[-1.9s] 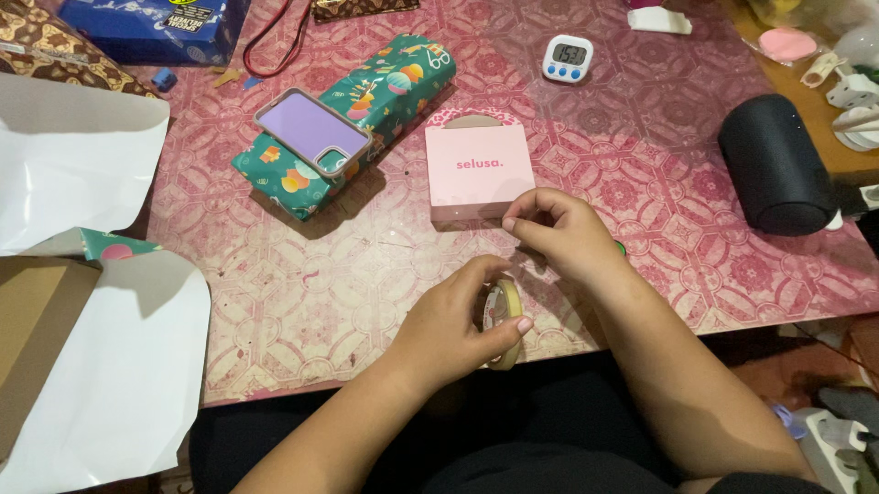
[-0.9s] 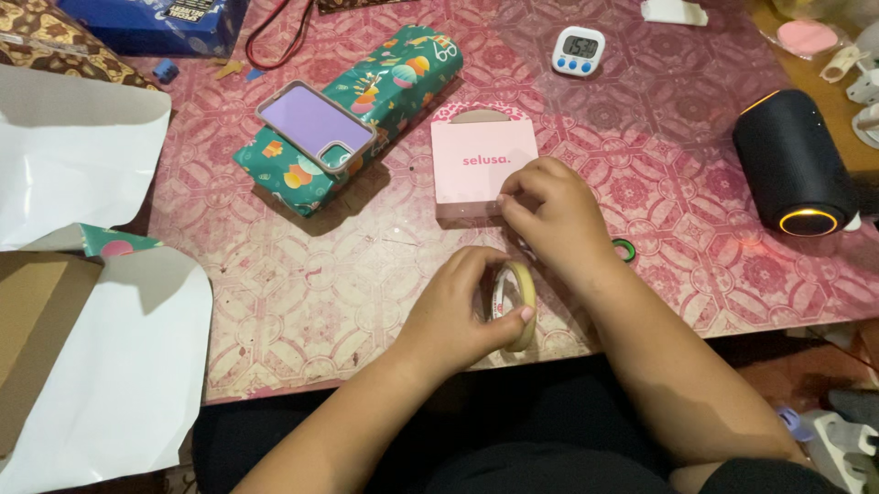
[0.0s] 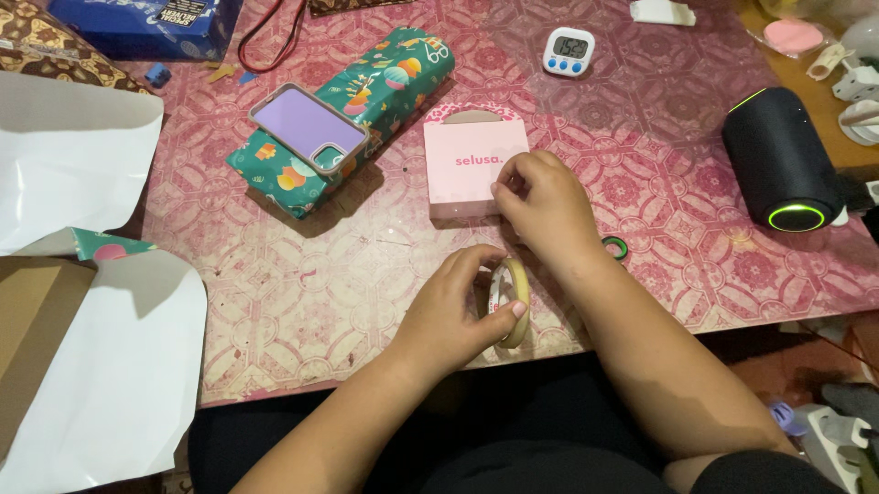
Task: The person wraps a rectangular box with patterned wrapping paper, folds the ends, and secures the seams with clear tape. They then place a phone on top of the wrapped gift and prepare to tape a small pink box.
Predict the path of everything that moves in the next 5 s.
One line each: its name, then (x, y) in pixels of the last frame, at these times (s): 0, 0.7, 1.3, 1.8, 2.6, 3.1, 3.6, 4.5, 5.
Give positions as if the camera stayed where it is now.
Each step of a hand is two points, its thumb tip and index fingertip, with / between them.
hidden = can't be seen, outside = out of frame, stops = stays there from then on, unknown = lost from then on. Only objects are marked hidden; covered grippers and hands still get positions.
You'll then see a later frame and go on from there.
roll of clear tape: (510, 302) (507, 301) (509, 299) (508, 298) (509, 301) (511, 313) (524, 328) stops
scissors with black and green handles: (607, 248) (577, 256) (590, 233) (574, 209) (561, 207) (562, 208) (575, 247) (584, 245) (584, 245)
left hand: (520, 310)/(501, 259) (516, 308)/(499, 253) (517, 306)/(499, 248) (516, 306)/(500, 248) (515, 306)/(502, 250) (520, 320)/(507, 263) (529, 366)/(531, 284) (533, 369)/(536, 287) (534, 368)/(538, 284)
right hand: (496, 190)/(507, 185) (605, 254)/(614, 239) (622, 247)/(626, 224) (606, 225)/(613, 199) (590, 212)/(595, 202) (594, 210)/(594, 203) (611, 265)/(600, 242) (560, 258)/(541, 265) (548, 285)/(529, 265)

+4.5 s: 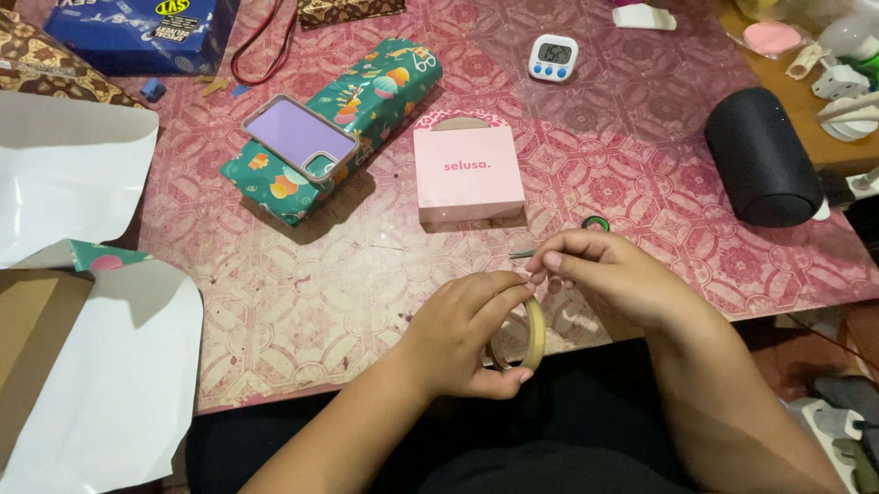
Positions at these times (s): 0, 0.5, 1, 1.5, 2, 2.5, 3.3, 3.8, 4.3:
roll of clear tape: (519, 335) (519, 333) (519, 333) (516, 324) (508, 302) (504, 305) (515, 316) (521, 331) (526, 343)
left hand: (526, 371)/(525, 290) (527, 370)/(528, 286) (526, 371)/(527, 289) (522, 362)/(522, 279) (525, 347)/(503, 255) (525, 342)/(505, 254) (529, 357)/(513, 266) (538, 384)/(529, 281) (540, 397)/(541, 296)
right hand: (550, 261)/(532, 268) (539, 288)/(520, 268) (537, 259)/(530, 248) (540, 241)/(523, 228) (508, 221)/(505, 217) (500, 202)/(499, 195) (496, 196)/(500, 192) (533, 255)/(532, 286) (542, 243)/(534, 240)

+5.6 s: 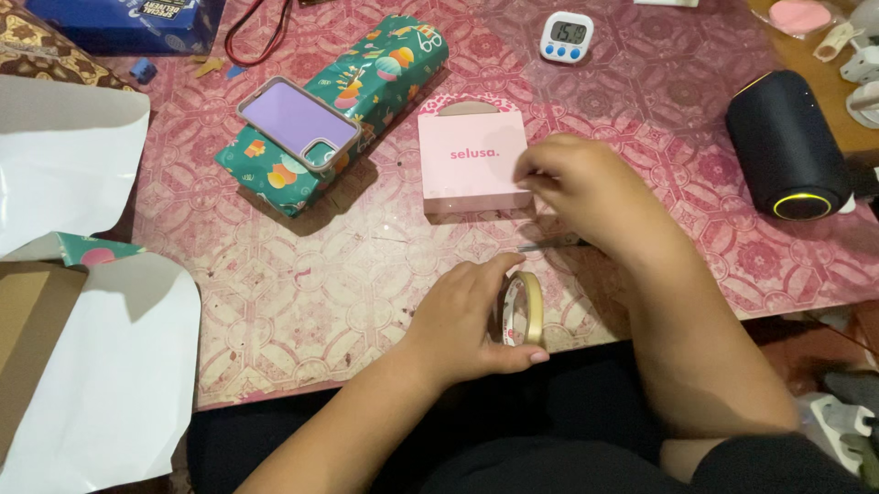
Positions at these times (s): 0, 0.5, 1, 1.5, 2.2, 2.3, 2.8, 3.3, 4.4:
roll of clear tape: (523, 312) (535, 336) (534, 336) (528, 324) (524, 310) (526, 307) (521, 298) stops
scissors with black and green handles: (569, 243) (569, 243) (569, 243) (569, 243) (569, 243) (569, 243) hidden hidden (588, 242)
left hand: (540, 362)/(516, 256) (545, 392)/(539, 281) (548, 393)/(537, 285) (543, 378)/(527, 272) (540, 360)/(522, 259) (541, 359)/(521, 258) (539, 344)/(515, 252) (538, 348)/(519, 253) (534, 348)/(511, 254)
right hand: (528, 183)/(524, 174) (549, 256)/(532, 260) (551, 239)/(543, 235) (549, 234)/(533, 217) (514, 192)/(508, 188) (511, 193)/(505, 185) (507, 190)/(500, 182) (504, 191)/(505, 183) (617, 245)/(610, 218)

